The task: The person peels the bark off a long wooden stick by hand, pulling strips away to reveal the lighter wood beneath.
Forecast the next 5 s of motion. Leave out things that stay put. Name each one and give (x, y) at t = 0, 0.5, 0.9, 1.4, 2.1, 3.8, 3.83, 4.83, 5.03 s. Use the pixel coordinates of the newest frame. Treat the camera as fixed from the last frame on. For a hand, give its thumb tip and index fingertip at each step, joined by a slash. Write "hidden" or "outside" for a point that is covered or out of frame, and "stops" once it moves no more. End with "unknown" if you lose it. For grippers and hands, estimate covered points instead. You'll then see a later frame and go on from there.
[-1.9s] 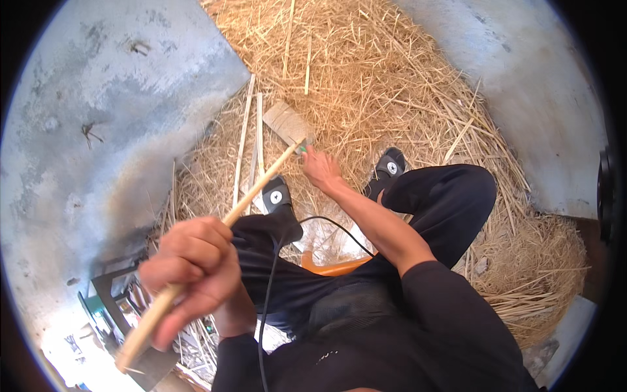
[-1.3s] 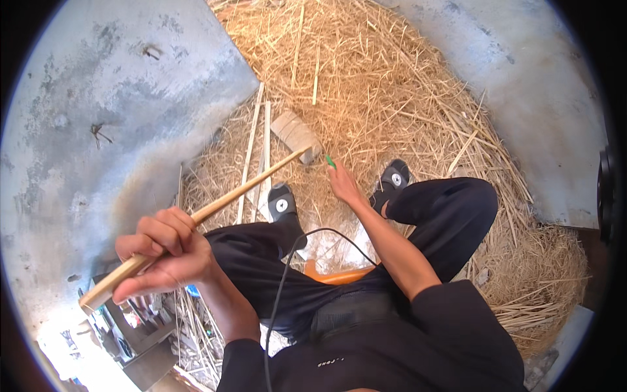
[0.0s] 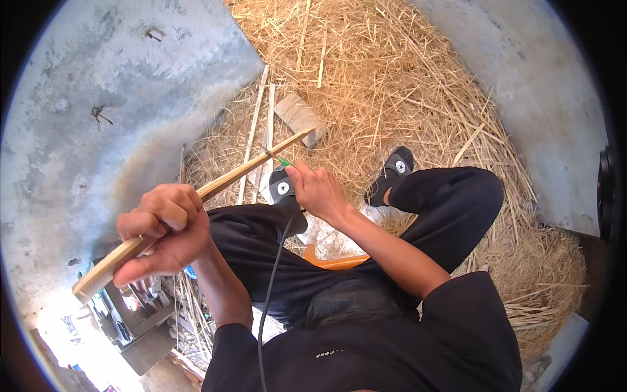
long pale wooden stick: (214, 187) (231, 191) (220, 181) (223, 200) (238, 207) (186, 186) (184, 185) (230, 198) (236, 199)
green-handled utility knife: (284, 162) (308, 135) (338, 150) (288, 170) (315, 152) (332, 145) (334, 148) (291, 153) (309, 142)
left hand: (118, 286)/(158, 234) (133, 287)/(179, 223) (120, 269)/(168, 211) (148, 296)/(188, 213) (168, 307)/(212, 222) (94, 273)/(121, 225) (91, 277)/(118, 228) (170, 294)/(199, 209) (175, 301)/(203, 218)
right hand: (295, 166)/(304, 175) (310, 137)/(318, 143) (340, 143)/(338, 161) (298, 178)/(307, 185) (319, 155)/(327, 163) (332, 149)/(339, 155) (334, 150)/(340, 156) (300, 157)/(307, 167) (311, 144)/(318, 152)

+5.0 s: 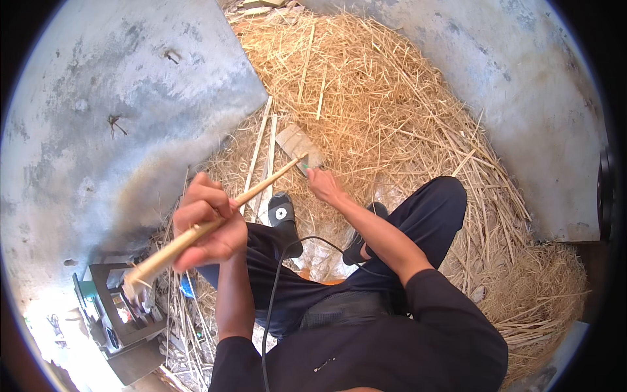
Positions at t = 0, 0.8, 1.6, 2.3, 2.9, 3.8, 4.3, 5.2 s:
long pale wooden stick: (241, 200) (222, 204) (235, 191) (238, 202) (227, 194) (239, 192) (227, 194) (220, 190)
green-handled utility knife: (306, 170) (288, 189) (312, 173) (286, 174) (301, 166) (296, 162) (324, 167) (319, 160)
left hand: (178, 282)/(211, 216) (168, 280)/(198, 216) (184, 244)/(219, 191) (181, 274)/(211, 209) (163, 270)/(192, 213) (171, 271)/(200, 211) (152, 272)/(178, 214) (148, 265)/(175, 213)
right hand: (307, 171)/(313, 179) (295, 194)/(303, 202) (313, 174)/(317, 181) (295, 177)/(300, 189) (307, 172)/(309, 183) (304, 164)/(309, 176) (325, 163)/(331, 169) (318, 163)/(325, 170)

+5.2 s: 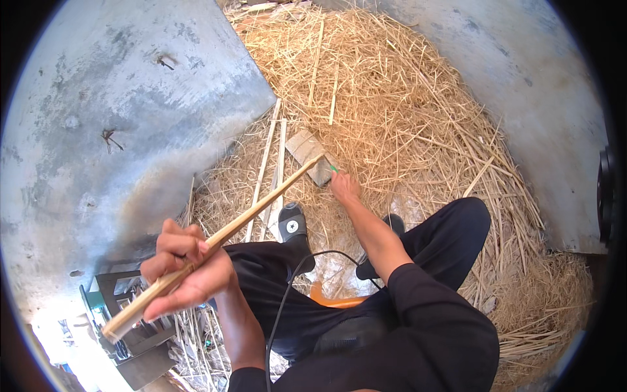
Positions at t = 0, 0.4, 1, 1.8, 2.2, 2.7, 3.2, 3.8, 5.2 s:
long pale wooden stick: (225, 233) (210, 234) (206, 247) (244, 245) (244, 255) (248, 259) (261, 259) (247, 256) (285, 270)
green-handled utility knife: (334, 169) (337, 177) (328, 183) (306, 199) (306, 195) (318, 189) (329, 183) (301, 193) (308, 199)
left hand: (151, 322)/(175, 261) (113, 313)/(143, 270) unknown
right hand: (333, 172)/(340, 179) (340, 172)/(341, 184) (351, 184)/(355, 188) (313, 209)/(321, 218) (316, 203)/(322, 213) (320, 197)/(326, 211) (331, 188)/(336, 199) (318, 202)/(327, 211) (320, 204)/(325, 212)

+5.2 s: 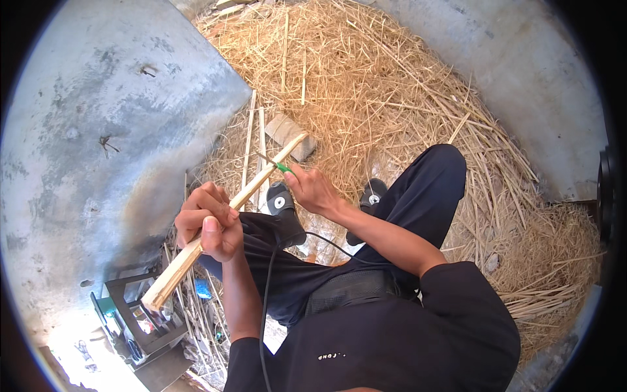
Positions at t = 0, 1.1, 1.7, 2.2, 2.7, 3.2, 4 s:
long pale wooden stick: (240, 199) (218, 191) (224, 183) (245, 187) (233, 191) (234, 194) (250, 178)
green-handled utility knife: (282, 168) (275, 164) (301, 161) (305, 159) (284, 163) (281, 163) (290, 156)
left hand: (211, 219)/(214, 221) (180, 195)/(182, 201) (191, 176)/(193, 185) (215, 200)/(218, 208) (202, 207)/(204, 213) (202, 208)/(200, 214) (237, 196)/(234, 198)
right hand: (293, 170)/(300, 178) (283, 169)/(291, 175) (305, 154)/(305, 169) (310, 160)/(317, 175) (294, 165)/(302, 178) (288, 167)/(300, 180) (296, 161)/(304, 175)

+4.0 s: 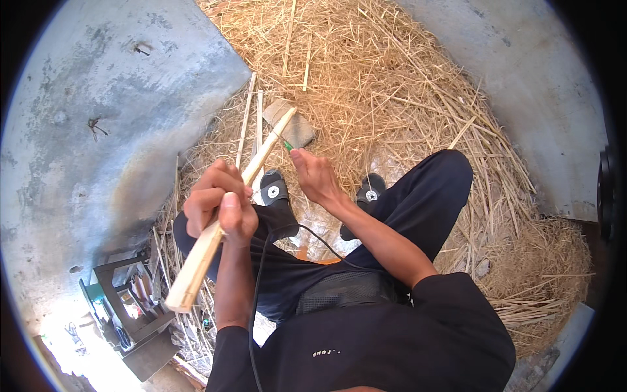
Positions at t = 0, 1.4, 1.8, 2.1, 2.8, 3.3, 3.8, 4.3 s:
long pale wooden stick: (247, 177) (216, 186) (209, 199) (206, 201) (207, 197) (215, 200) (216, 199) (216, 194)
green-handled utility knife: (288, 146) (300, 144) (279, 154) (290, 144) (302, 141) (279, 160) (318, 141) (298, 142)
left hand: (231, 198)/(228, 200) (187, 195)/(190, 203) (179, 213)/(183, 219) (178, 207)/(181, 215) (181, 215)/(181, 220) (192, 232)/(191, 225) (198, 220)/(195, 218) (182, 213)/(183, 213)
right hand: (295, 153)/(301, 168) (300, 145)/(307, 158) (285, 158)/(293, 169) (294, 145)/(307, 155) (303, 143)/(315, 156) (284, 163)/(297, 175) (322, 144)/(328, 156) (303, 149)/(312, 155)

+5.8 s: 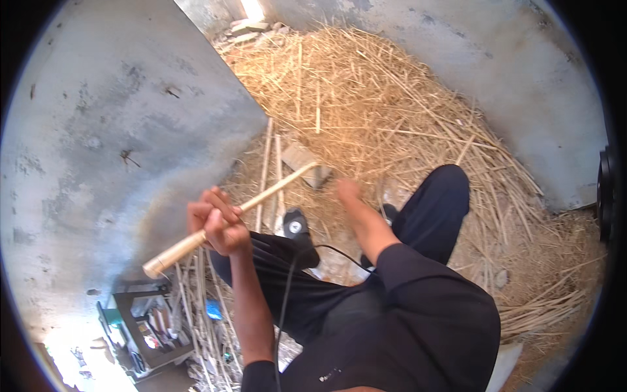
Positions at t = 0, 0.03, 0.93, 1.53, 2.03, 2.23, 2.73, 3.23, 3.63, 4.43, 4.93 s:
long pale wooden stick: (246, 206) (243, 212) (245, 206) (262, 205) (260, 208) (265, 210) (253, 205) (250, 203) (263, 201) (272, 202) (249, 201)
green-handled utility knife: hidden hidden (326, 172) (309, 184) (297, 189) (319, 179) (308, 182) (292, 187) (298, 184) (316, 180) (316, 173)
left hand: (218, 213)/(218, 216) (215, 219)/(216, 222) (200, 211)/(206, 218) (222, 210)/(232, 222) (216, 208)/(229, 221) (219, 209)/(231, 221) (207, 205)/(217, 218) (195, 210)/(209, 217) (212, 210)/(224, 219) (233, 211)/(243, 219) (193, 205)/(209, 217)
right hand: (335, 179)/(342, 186) (337, 184)/(345, 190) (327, 176)/(330, 189) (313, 191)/(324, 208) (306, 190)/(315, 206) (321, 178)/(330, 191) (340, 186)/(347, 194) (300, 190)/(309, 209) (307, 188)/(318, 209) (316, 181)/(322, 194) (318, 172)/(325, 183)

